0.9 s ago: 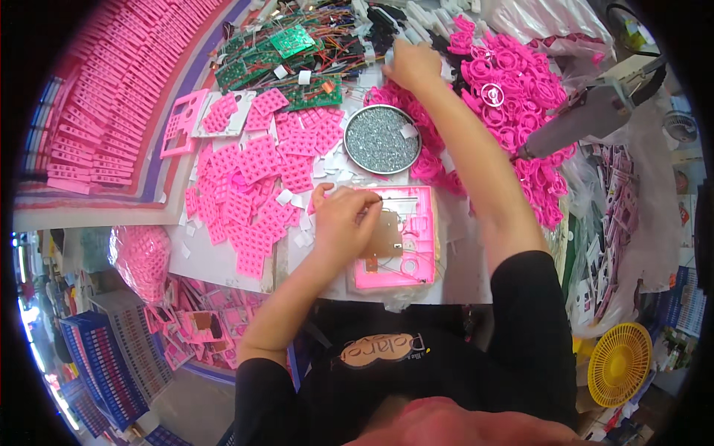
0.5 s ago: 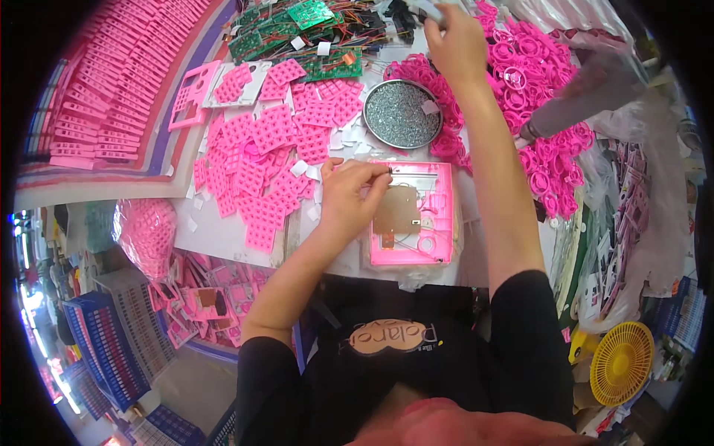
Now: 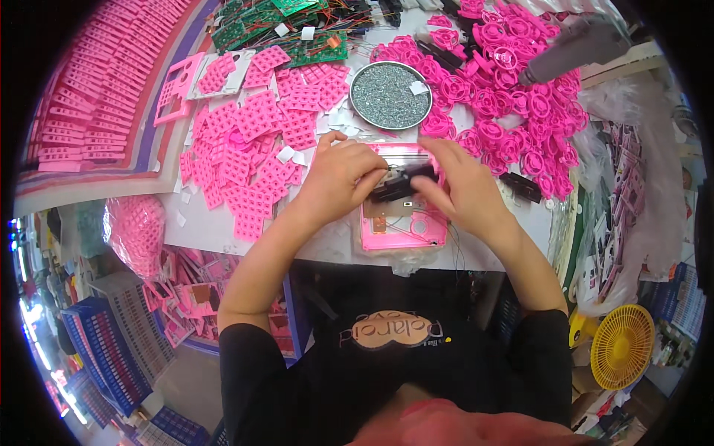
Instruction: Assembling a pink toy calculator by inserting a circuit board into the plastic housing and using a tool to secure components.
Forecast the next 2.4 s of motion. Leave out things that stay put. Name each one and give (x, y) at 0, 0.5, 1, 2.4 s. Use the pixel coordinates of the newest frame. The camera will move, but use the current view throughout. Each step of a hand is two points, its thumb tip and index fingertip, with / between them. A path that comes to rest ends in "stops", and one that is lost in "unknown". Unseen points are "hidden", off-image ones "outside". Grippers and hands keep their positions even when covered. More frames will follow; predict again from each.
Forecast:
left hand: (380, 174)/(379, 170) (382, 177)/(380, 171) (390, 169)/(383, 166) (387, 154)/(381, 150)
right hand: (422, 179)/(424, 149) (413, 194)/(408, 164) (414, 196)/(406, 176) (478, 117)/(481, 87)

